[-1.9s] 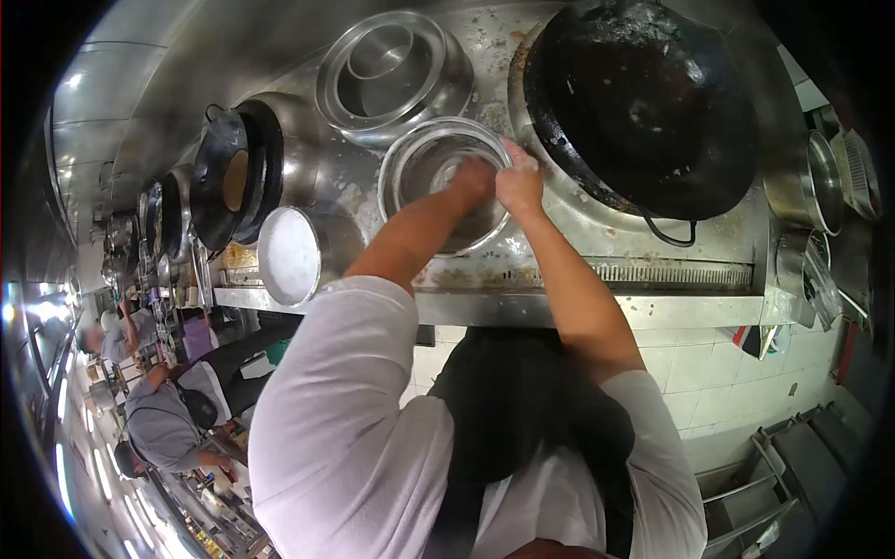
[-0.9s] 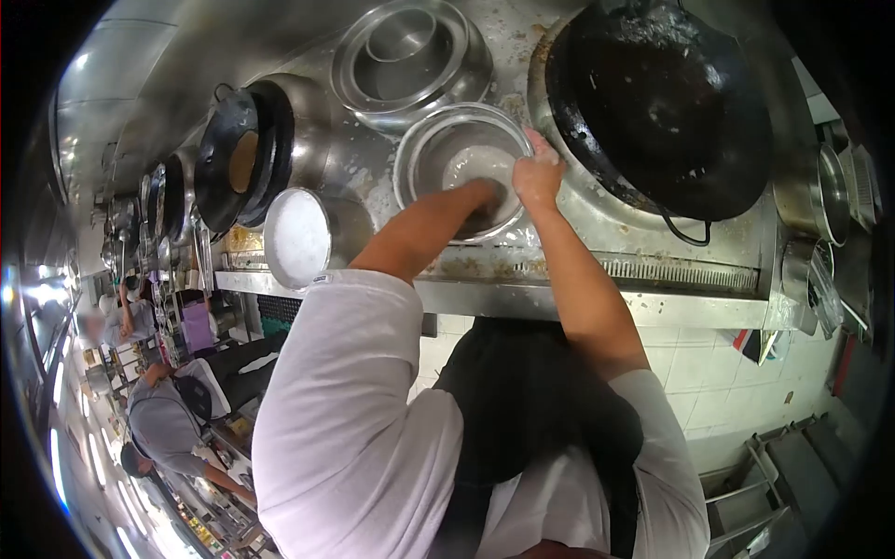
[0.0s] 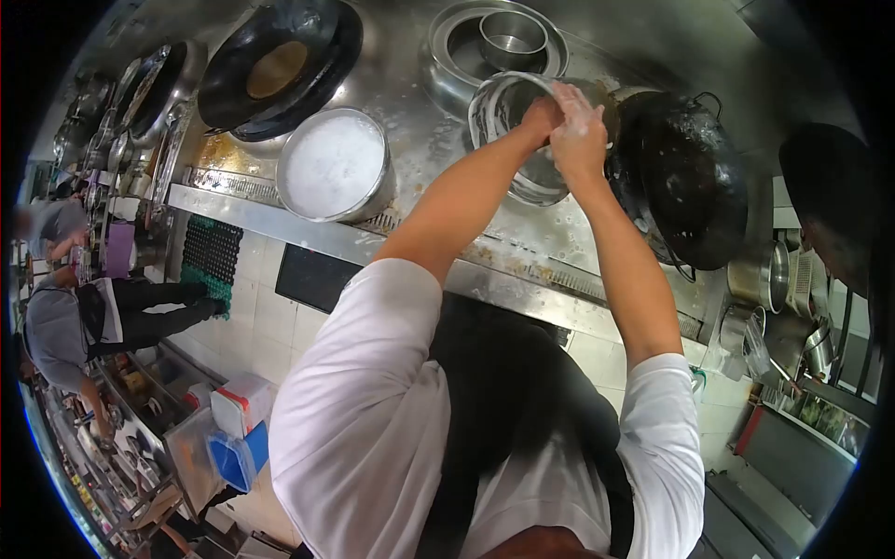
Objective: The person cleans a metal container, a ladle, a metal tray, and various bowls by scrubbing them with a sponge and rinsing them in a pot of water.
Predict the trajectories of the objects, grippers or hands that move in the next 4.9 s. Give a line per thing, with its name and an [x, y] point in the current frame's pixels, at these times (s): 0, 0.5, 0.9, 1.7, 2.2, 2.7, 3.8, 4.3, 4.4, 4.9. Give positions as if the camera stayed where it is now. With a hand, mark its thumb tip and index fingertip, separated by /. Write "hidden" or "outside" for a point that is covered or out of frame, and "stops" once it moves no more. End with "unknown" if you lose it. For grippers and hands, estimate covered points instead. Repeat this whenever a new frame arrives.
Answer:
steel pot with soapy film: [534, 137] [566, 124] [551, 97] [509, 153] [502, 155] [501, 166] [555, 163] [544, 162] stops
green scouring sponge: hidden hidden hidden [333, 149] [466, 120] [481, 157] [535, 136] [535, 136] [535, 141] [535, 165]
left hand: [576, 123]/[568, 108] [520, 162]/[514, 147] [519, 111]/[488, 108] [347, 184]/[343, 171] [461, 145]/[471, 101] [485, 177]/[498, 168] [528, 175]/[532, 155] [520, 163]/[528, 146] [528, 168]/[533, 148] [523, 165]/[524, 147]
right hand: [570, 122]/[554, 84] [521, 152]/[499, 119] [491, 155]/[474, 133] [563, 167]/[567, 142] [556, 157]/[559, 128] [553, 163]/[555, 132] [579, 140]/[560, 111] [581, 140]/[564, 113] [575, 138]/[558, 111] [565, 141]/[543, 112]

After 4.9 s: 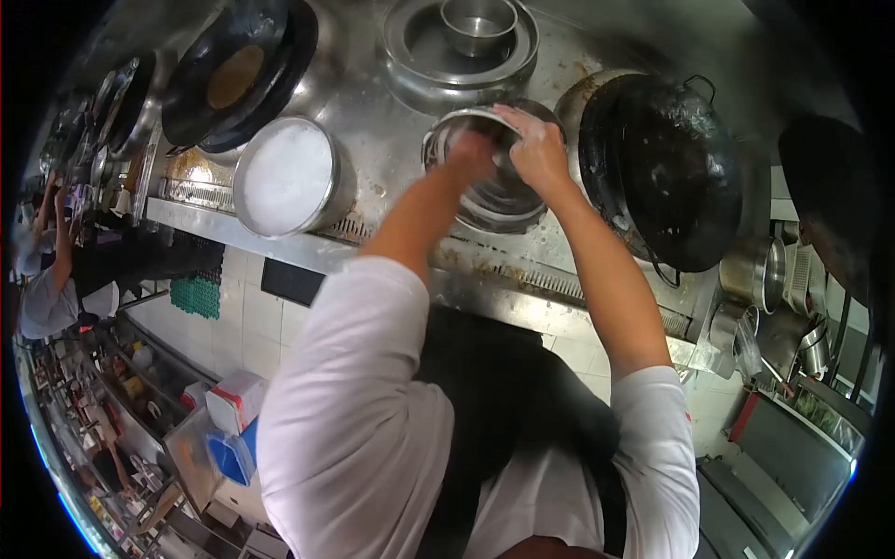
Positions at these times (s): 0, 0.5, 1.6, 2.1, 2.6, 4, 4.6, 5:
steel pot with soapy film: [492, 165] [491, 150] [498, 156] [500, 139] [506, 164] [488, 143] [489, 152] [491, 155]
green scouring sponge: [501, 161] [497, 195] hidden [485, 194] [486, 136] [306, 165] [544, 132] [538, 114]
left hand: [491, 159]/[493, 139] [489, 225]/[497, 193] [489, 146]/[493, 125] [483, 212]/[496, 185] [470, 175]/[485, 149] [306, 195]/[292, 162] [537, 145]/[527, 112] [548, 118]/[527, 114]
right hand: [524, 139]/[496, 108] [521, 105]/[499, 78] [526, 128]/[499, 100] [535, 96]/[513, 71] [523, 125]/[500, 100] [509, 139]/[512, 144] [537, 166]/[545, 152] [538, 180]/[539, 179]

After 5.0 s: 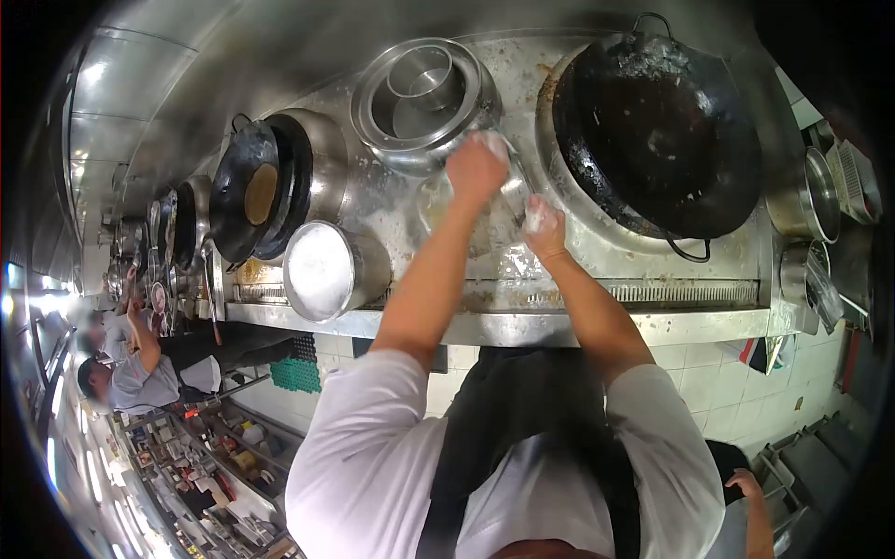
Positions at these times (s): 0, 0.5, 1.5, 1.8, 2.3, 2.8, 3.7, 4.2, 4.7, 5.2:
steel pot with soapy film: [473, 200] [510, 211] [503, 226] [512, 229] [504, 229] [506, 223] [530, 247] [532, 203] [523, 194] [515, 198]
green scouring sponge: [492, 145] [494, 152] [530, 192] [510, 167] [500, 171] [455, 204] [485, 222] [474, 263] [442, 168] [431, 181]
left hand: [500, 146]/[486, 149] [488, 140]/[475, 147] [534, 186]/[509, 172] [517, 152]/[514, 153] [499, 161]/[474, 164] [453, 191]/[435, 192] [495, 207]/[496, 214] [445, 249]/[460, 230] [442, 161]/[435, 151] [436, 179]/[428, 185]
right hand: [524, 205]/[527, 203] [542, 224]/[544, 212] [559, 238]/[556, 245] [543, 234]/[545, 231] [552, 212]/[553, 217] [558, 249]/[559, 244] [559, 195]/[570, 208] [598, 183]/[591, 204] [578, 179]/[569, 196] [564, 169]/[569, 190]

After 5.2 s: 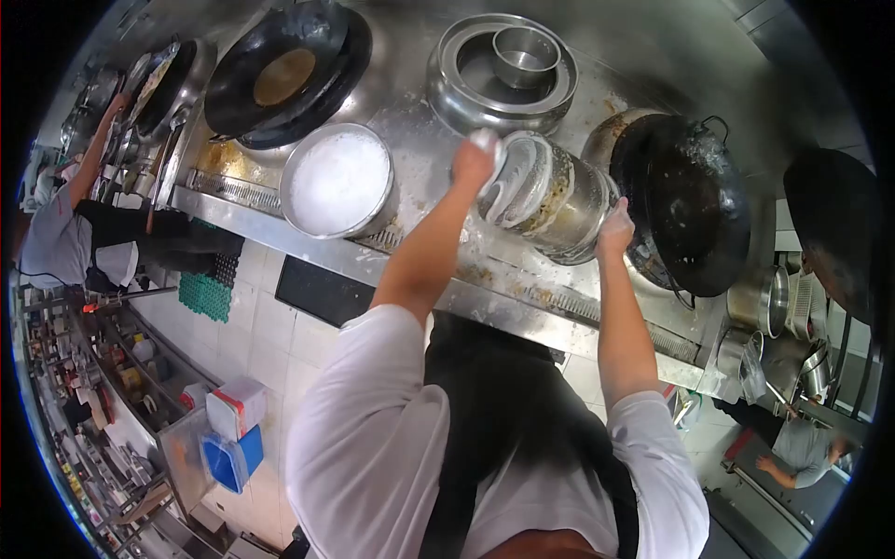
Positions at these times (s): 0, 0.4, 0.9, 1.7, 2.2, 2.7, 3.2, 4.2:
steel pot with soapy film: [548, 197] [536, 206] [548, 193] [761, 348] [718, 327] [712, 330] stops
grease-stained steel pot: [761, 298] [761, 298] [761, 298] [761, 298] [761, 298] [766, 300] [788, 328] [492, 168]
green scouring sponge: [488, 145] [508, 149] [469, 223] [449, 238] [447, 238] [456, 237] [451, 234] [344, 171]
left hand: [497, 146]/[479, 147] [522, 154]/[516, 156] [474, 199]/[483, 203] [470, 218]/[443, 202] [466, 230]/[431, 214] [469, 262]/[440, 217] [461, 260]/[443, 213] [355, 198]/[349, 192]
right hand: [621, 195]/[609, 213] [605, 181]/[601, 198] [620, 207]/[609, 217] [798, 386]/[789, 390] [718, 331]/[719, 341] [764, 313]/[757, 310] [763, 354]/[762, 351] [523, 204]/[530, 191]

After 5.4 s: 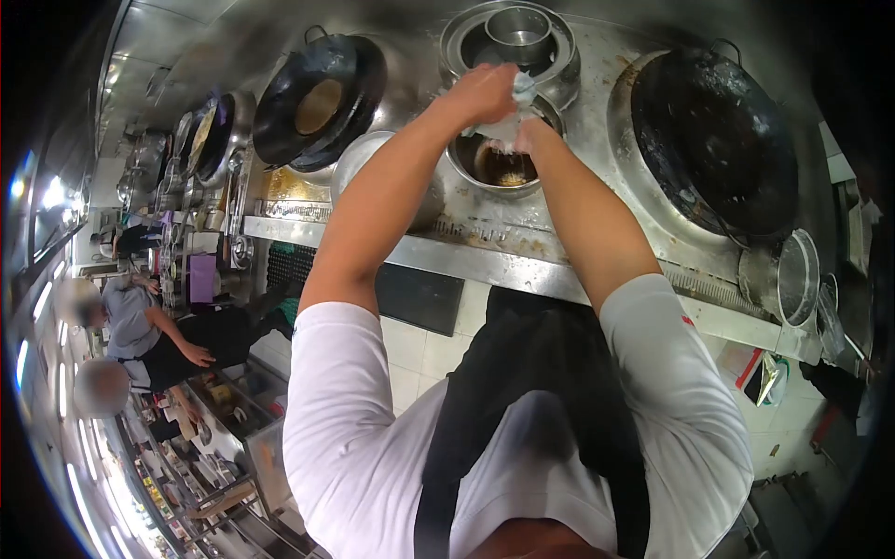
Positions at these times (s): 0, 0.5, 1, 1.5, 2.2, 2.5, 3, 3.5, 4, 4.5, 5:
grease-stained steel pot: [505, 148] [505, 142] [510, 138] [528, 153] [522, 154] [518, 156] [515, 160] [519, 166] [571, 132] [570, 104] [530, 137]
green scouring sponge: [520, 92] [493, 79] [381, 183] [544, 183] hidden hidden hidden [524, 206] [498, 140] [436, 139] [379, 143]
left hand: [508, 105]/[512, 77] [491, 96]/[482, 84] [391, 207]/[382, 178] [530, 189]/[548, 176] [541, 186]/[539, 184] [536, 204]/[533, 200] [536, 206]/[537, 203] [526, 197]/[526, 190] [508, 137]/[479, 111] [509, 109]/[525, 107] [387, 135]/[370, 115]
right hand: [505, 100]/[485, 107] [495, 111]/[495, 103] [558, 136]/[566, 110] [578, 148]/[579, 123] [563, 147]/[561, 121] [559, 148]/[557, 123] [561, 143]/[563, 126] [571, 168]/[576, 166] [591, 129]/[586, 118] [525, 159]/[523, 158] [592, 130]/[595, 123]

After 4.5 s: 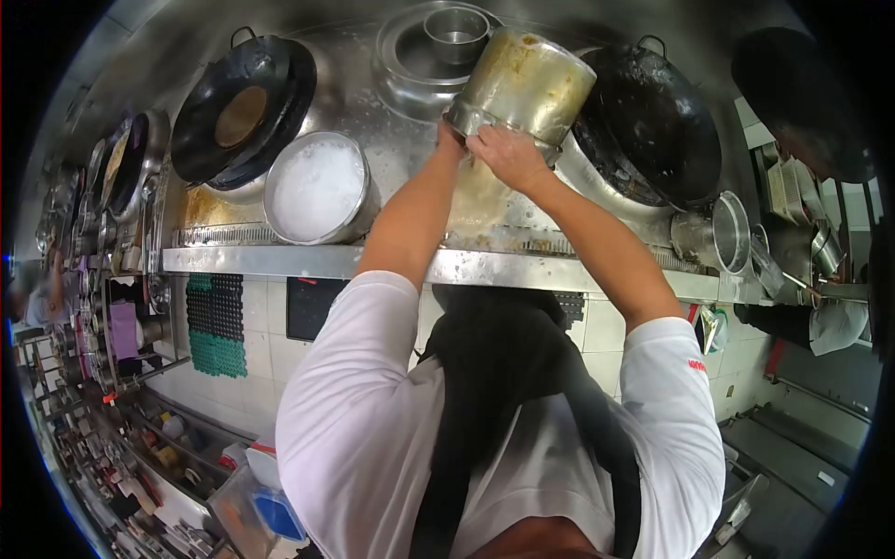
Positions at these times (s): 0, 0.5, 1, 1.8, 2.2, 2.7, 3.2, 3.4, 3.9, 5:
grease-stained steel pot: [522, 96] [485, 129] [472, 135] [475, 125] [477, 127] [481, 126] [492, 121] [488, 120] [495, 118] [492, 126]
green scouring sponge: [386, 135] [323, 142] [316, 197] [457, 171] [505, 171] [495, 175] [464, 155] [526, 164] [512, 165] [503, 174]
left hand: [449, 106]/[465, 103] [333, 132]/[313, 113] [318, 223]/[314, 227] [456, 186]/[466, 158] [501, 182]/[503, 159] [495, 180]/[501, 163] [465, 166]/[468, 138] [530, 180]/[515, 155] [500, 174]/[501, 152] [494, 184]/[491, 162]
right hand: [485, 149]/[484, 148] [544, 120]/[547, 113] [523, 135]/[528, 129] [522, 109]/[516, 84] [514, 113]/[512, 86] [519, 105]/[510, 78] [535, 105]/[529, 79] [534, 108]/[530, 83] [538, 111]/[537, 82] [538, 115]/[538, 90]

